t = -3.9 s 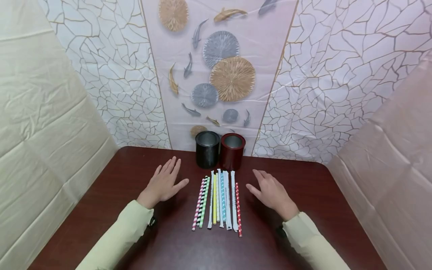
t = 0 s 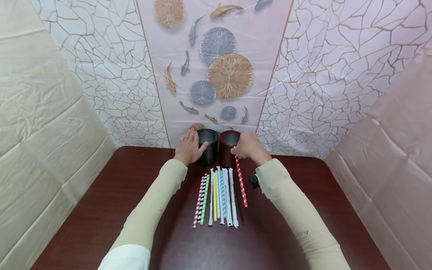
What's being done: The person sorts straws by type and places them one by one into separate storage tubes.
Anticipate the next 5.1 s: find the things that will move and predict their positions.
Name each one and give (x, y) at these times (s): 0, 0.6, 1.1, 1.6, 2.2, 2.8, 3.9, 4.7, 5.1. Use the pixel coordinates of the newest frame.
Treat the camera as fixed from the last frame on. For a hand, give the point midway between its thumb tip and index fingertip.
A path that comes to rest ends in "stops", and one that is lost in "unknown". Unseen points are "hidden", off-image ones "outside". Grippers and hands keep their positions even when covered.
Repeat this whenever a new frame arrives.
red patterned straw: (240, 176) (236, 133) (223, 113) (213, 121) (201, 132) stops
right hand: (239, 153) (239, 108) (232, 91) (221, 108) (222, 113) (231, 116) (235, 155) (226, 173) (226, 175)

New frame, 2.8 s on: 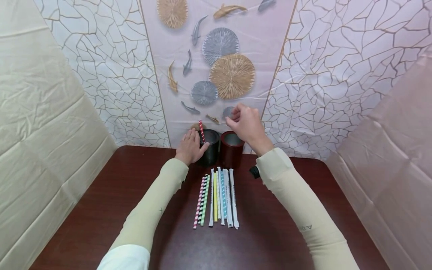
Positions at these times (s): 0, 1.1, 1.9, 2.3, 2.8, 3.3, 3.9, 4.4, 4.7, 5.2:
blue patterned straw: (224, 195) (224, 195) (224, 195) (223, 194) (223, 194) (223, 194) (223, 195) (225, 194) (227, 192) (228, 187)
right hand: (233, 117) (237, 155) (227, 173) (227, 176) (224, 176) (225, 175) (225, 175) (226, 174) (227, 174) (229, 169)

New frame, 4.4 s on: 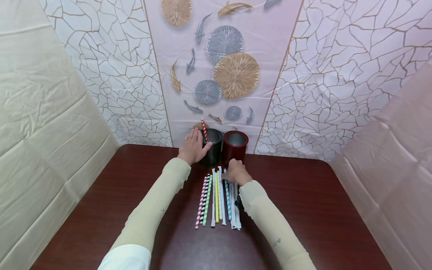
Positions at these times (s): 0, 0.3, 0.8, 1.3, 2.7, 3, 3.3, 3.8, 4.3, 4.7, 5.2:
blue patterned straw: (227, 194) (229, 193) (231, 187) (232, 179) (231, 127) (227, 116) (222, 115) (217, 127) (204, 134) stops
right hand: (228, 174) (230, 174) (232, 170) (233, 161) (234, 106) (232, 98) (230, 101) (225, 115) (224, 118) (226, 118) (228, 123)

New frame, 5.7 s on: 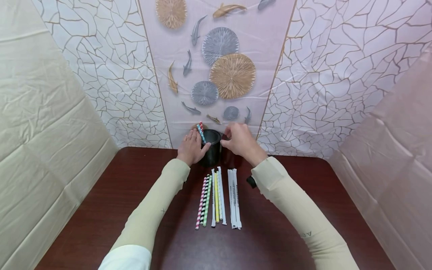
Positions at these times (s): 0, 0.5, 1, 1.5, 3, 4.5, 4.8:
cream-white straw: (219, 196) (219, 196) (219, 196) (219, 196) (221, 194) (224, 192) (226, 189)
right hand: (227, 138) (228, 156) (225, 168) (224, 175) (222, 177) (224, 175) (225, 172)

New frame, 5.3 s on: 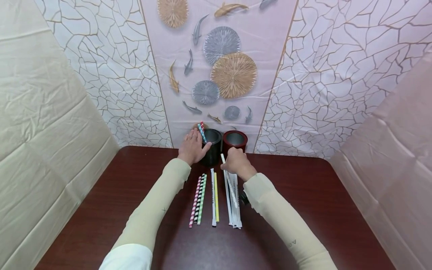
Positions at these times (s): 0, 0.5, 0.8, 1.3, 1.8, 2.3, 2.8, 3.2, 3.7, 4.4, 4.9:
cream-white straw: (229, 180) (230, 164) (231, 151) (225, 126) (218, 117) (216, 123) (205, 137) stops
right hand: (228, 167) (230, 151) (231, 138) (227, 113) (222, 108) (221, 117) (220, 120) (222, 125) (226, 139) (229, 165) (223, 178)

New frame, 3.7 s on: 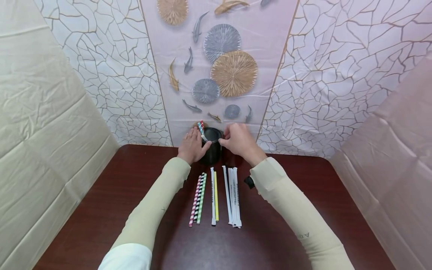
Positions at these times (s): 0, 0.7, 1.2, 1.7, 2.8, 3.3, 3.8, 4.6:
yellow straw: (216, 196) (216, 196) (216, 196) (216, 196) (221, 193) (223, 193) (223, 191) (225, 184)
right hand: (226, 138) (229, 165) (223, 177) (223, 183) (221, 179) (223, 179) (225, 177) (226, 173)

